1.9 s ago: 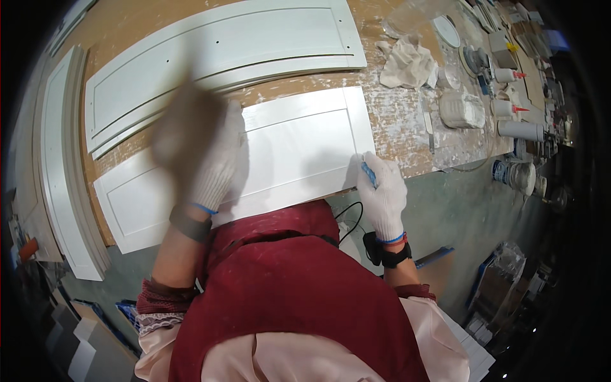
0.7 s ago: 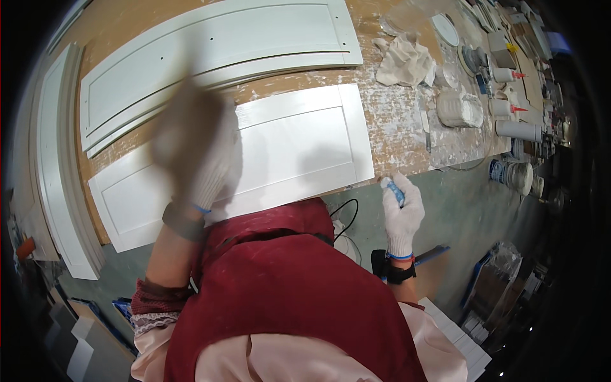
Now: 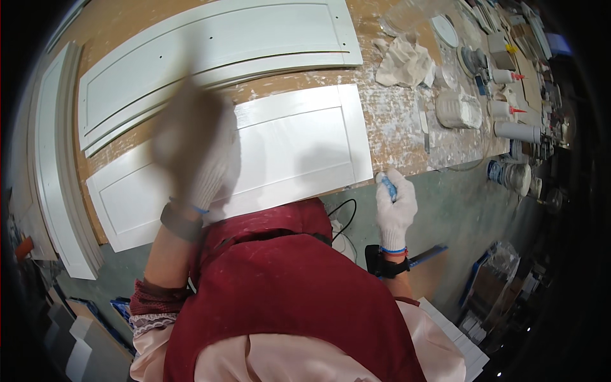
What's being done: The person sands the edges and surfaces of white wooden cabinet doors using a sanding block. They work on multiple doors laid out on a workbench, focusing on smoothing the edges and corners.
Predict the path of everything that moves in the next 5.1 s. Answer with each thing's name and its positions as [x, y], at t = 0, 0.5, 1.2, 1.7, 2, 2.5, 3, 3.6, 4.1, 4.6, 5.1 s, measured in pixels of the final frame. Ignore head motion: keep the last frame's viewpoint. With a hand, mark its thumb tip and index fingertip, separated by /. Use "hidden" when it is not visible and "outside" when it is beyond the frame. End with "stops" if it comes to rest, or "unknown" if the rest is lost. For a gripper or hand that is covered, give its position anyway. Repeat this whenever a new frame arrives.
small blue bottle with white tip: [388, 185] [384, 155] [398, 137] [380, 156] [324, 152] [180, 201] [124, 224] [132, 223] [133, 219] [136, 220] [124, 242]
left hand: [224, 132]/[217, 102] [223, 134]/[217, 104] [229, 131]/[221, 102] [143, 178]/[120, 154] [115, 225]/[102, 219] [108, 227]/[114, 217] [119, 236]/[124, 235] [124, 232]/[125, 240] [122, 231]/[125, 239] [123, 230]/[126, 237] [116, 228]/[125, 230]
right hand: [383, 183]/[392, 172] [376, 156]/[379, 144] [391, 139]/[397, 125] [371, 159]/[378, 141] [313, 158]/[320, 135] [175, 211]/[175, 189] [122, 229]/[119, 213] [129, 223]/[126, 210] [128, 221]/[130, 207] [132, 223]/[132, 208] [125, 243]/[115, 233]

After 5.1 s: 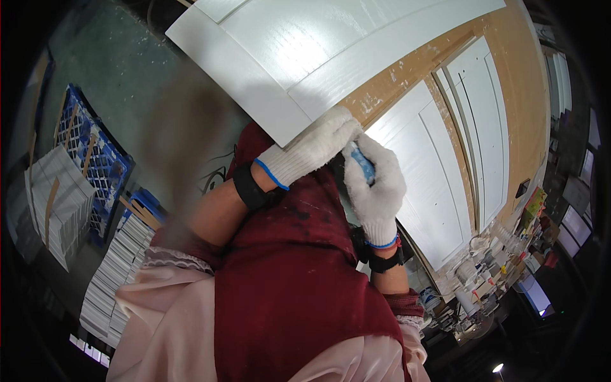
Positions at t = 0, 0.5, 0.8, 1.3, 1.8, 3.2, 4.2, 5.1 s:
small blue bottle with white tip: [362, 163] [354, 167] [362, 197] [389, 198] [376, 174] [435, 115] [432, 103] [426, 121]
left hand: [356, 128]/[351, 138] [357, 130]/[350, 137] [360, 128]/[351, 139] [378, 135]/[377, 102] [376, 134]/[378, 102] [373, 139]/[377, 108] [363, 130]/[371, 96] [369, 133]/[376, 100]
right hand: [351, 158]/[360, 138] [346, 169]/[350, 146] [356, 197]/[361, 179] [378, 190]/[389, 178] [364, 174]/[373, 152] [427, 113]/[433, 105] [431, 98]/[431, 97] [425, 114]/[426, 111]

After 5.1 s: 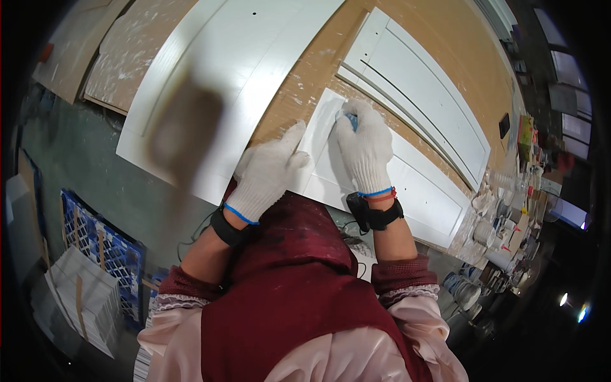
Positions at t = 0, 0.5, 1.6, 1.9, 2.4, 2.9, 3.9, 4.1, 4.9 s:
white cabinet door: [404, 182] [404, 182] [408, 191] [401, 187] [376, 173] [420, 189] [410, 189] stops
small blue bottle with white tip: [349, 120] [353, 107] [431, 235] [444, 252] [460, 241] [464, 232] stops
left hand: [303, 157]/[298, 126] [304, 156]/[300, 126] [315, 142]/[303, 97] [301, 126]/[290, 86] [277, 102]/[266, 65] [410, 180]/[427, 155] [421, 183]/[436, 166] [419, 181]/[433, 165] [422, 185]/[437, 167]
right hand: [346, 114]/[349, 110] [347, 104]/[352, 97] [427, 238]/[430, 230] [439, 253]/[444, 250] [452, 237]/[461, 235] [466, 229]/[474, 223] [463, 201]/[460, 207] [460, 198]/[457, 204] [481, 207]/[475, 206]

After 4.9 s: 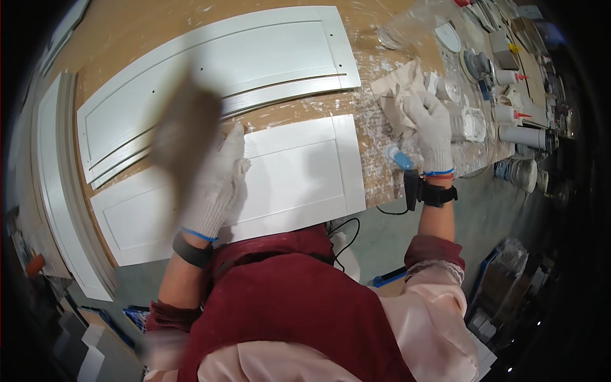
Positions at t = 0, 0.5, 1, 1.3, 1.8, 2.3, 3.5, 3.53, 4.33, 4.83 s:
small blue bottle with white tip: [400, 159] [400, 159] [397, 159] [374, 131] [362, 114] [360, 114] hidden hidden hidden [424, 144]
left hand: [245, 165]/[240, 130] [248, 163]/[243, 127] [269, 157]/[268, 121] stops
right hand: [405, 97]/[399, 102] [400, 120]/[416, 92] [391, 165]/[400, 144] [369, 137]/[373, 116] [358, 118]/[358, 100] [359, 115]/[359, 99] [383, 93]/[379, 83] [387, 95]/[382, 86] [419, 98]/[420, 88] [431, 104]/[429, 95]

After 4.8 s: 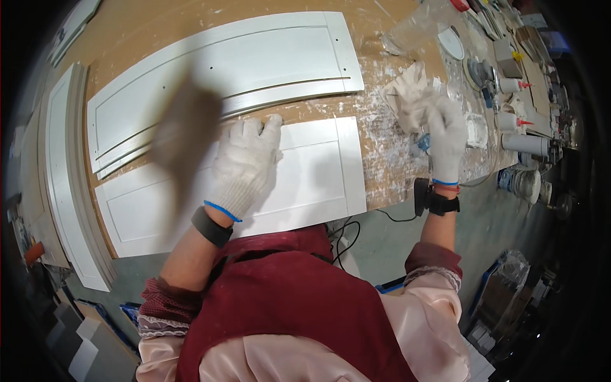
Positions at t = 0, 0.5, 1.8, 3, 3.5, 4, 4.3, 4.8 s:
cream cloth rag: [410, 96] [399, 100] [401, 107] [408, 113] [411, 119] [420, 120] [411, 125] [412, 149]
left hand: [274, 152]/[276, 122] [275, 154]/[277, 121] [277, 155]/[278, 122] [277, 150]/[274, 120] [275, 153]/[276, 122] [278, 149]/[273, 120] [273, 150]/[273, 117] [269, 146]/[264, 115]
right hand: [434, 109]/[432, 101] [377, 121]/[378, 116] [356, 118]/[365, 120] [351, 138]/[353, 134] [351, 127]/[354, 125] [370, 117]/[372, 116] [372, 154]/[373, 151] [353, 195]/[349, 192]

